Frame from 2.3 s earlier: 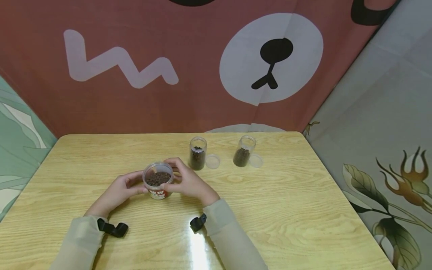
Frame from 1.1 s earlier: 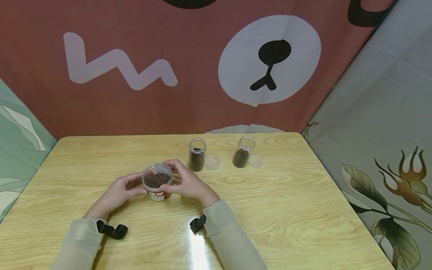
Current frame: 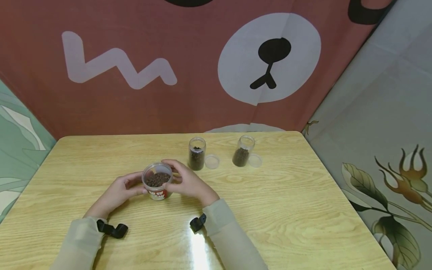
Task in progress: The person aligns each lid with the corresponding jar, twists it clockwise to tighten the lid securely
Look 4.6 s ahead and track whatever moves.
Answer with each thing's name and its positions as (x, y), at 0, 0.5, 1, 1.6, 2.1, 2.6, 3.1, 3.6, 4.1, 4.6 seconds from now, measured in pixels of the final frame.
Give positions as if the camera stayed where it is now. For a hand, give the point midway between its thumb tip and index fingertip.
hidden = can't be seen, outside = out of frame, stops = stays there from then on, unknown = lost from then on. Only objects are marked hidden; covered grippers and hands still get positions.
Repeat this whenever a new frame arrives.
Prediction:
wide clear jar with red label: (158, 185) (158, 186) (158, 185) (158, 186) (158, 185) (158, 185) (158, 184) (158, 181) (156, 175) (155, 169)
wide transparent lid: (157, 175) (157, 174) (157, 175) (157, 175) (157, 175) (157, 174) (157, 174) (157, 171) (155, 165) (153, 159)
left hand: (150, 182) (150, 182) (150, 182) (150, 182) (150, 182) (150, 181) (150, 181) (150, 179) (149, 173) (147, 167)
right hand: (163, 173) (162, 176) (161, 174) (161, 175) (160, 176) (162, 175) (165, 177) (164, 174) (163, 166) (163, 161)

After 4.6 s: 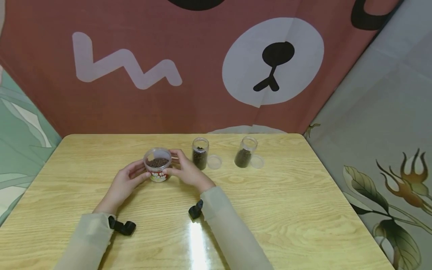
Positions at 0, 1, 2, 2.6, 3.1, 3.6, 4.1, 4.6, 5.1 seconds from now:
left hand: (150, 166) (148, 162) (142, 159) (151, 158) (178, 159) (189, 154) (194, 151) stops
right hand: (167, 160) (165, 154) (171, 161) (189, 173) (210, 169) (214, 162) stops

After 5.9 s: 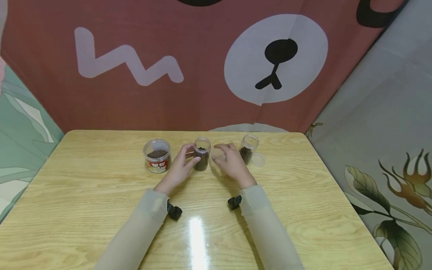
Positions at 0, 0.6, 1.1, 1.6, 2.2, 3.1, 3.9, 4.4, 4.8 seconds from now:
narrow clear jar with dark contents: (201, 155) (201, 162) (200, 166) (200, 168) (199, 171) stops
small translucent lid: (217, 155) (220, 149) (222, 149) (221, 150) (217, 148) (204, 156) (200, 159) stops
left hand: (199, 151) (199, 159) (197, 163) (197, 164) (195, 168) stops
right hand: (216, 151) (220, 147) (224, 149) (222, 149) (221, 151) (207, 161) (204, 165) stops

